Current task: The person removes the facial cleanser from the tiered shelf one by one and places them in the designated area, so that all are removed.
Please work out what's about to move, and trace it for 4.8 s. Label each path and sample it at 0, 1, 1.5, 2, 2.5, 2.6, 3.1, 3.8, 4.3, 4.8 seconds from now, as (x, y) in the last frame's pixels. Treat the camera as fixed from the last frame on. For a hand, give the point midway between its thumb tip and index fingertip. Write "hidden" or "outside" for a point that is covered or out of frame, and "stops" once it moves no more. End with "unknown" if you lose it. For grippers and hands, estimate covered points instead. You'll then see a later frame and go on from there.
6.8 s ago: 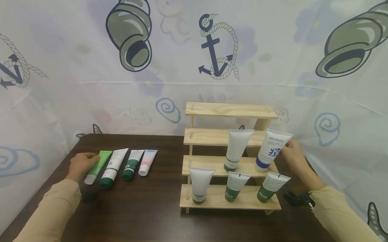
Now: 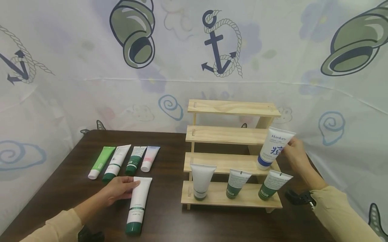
left hand: (133, 181) (133, 182) (131, 182) (143, 154) (197, 129) (207, 127) (241, 126) (262, 132) (269, 134) (270, 137)

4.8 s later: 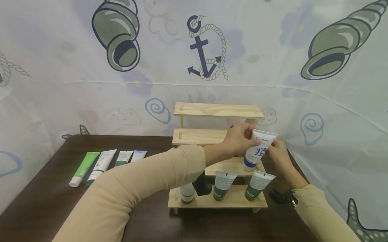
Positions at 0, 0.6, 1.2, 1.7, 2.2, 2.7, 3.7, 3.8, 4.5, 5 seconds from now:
white and blue Hankey tube: (258, 150) (255, 150) (241, 139) (214, 132) (177, 134) (143, 149) (93, 214) (91, 217) (94, 216) (96, 215)
left hand: (253, 137) (251, 138) (235, 126) (208, 116) (169, 117) (137, 128) (94, 186) (92, 190) stops

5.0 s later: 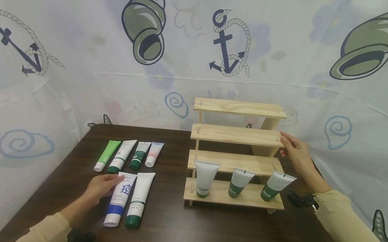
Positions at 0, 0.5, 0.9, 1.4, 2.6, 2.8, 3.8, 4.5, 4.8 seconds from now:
large white tube with green cap: (206, 178) (206, 178) (206, 178) (206, 178) (206, 178) (206, 178) (205, 179) (170, 172) (132, 177)
left hand: (116, 176) (115, 177) (114, 178) (108, 177) (189, 165) (195, 167) (200, 171) (165, 153) (128, 156)

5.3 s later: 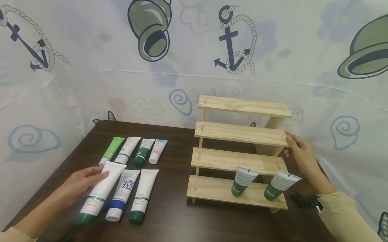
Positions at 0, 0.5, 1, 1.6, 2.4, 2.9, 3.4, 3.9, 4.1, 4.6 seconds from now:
large white tube with green cap: (102, 192) (94, 201) (98, 197) (100, 195) stops
left hand: (101, 170) (94, 179) (96, 177) unknown

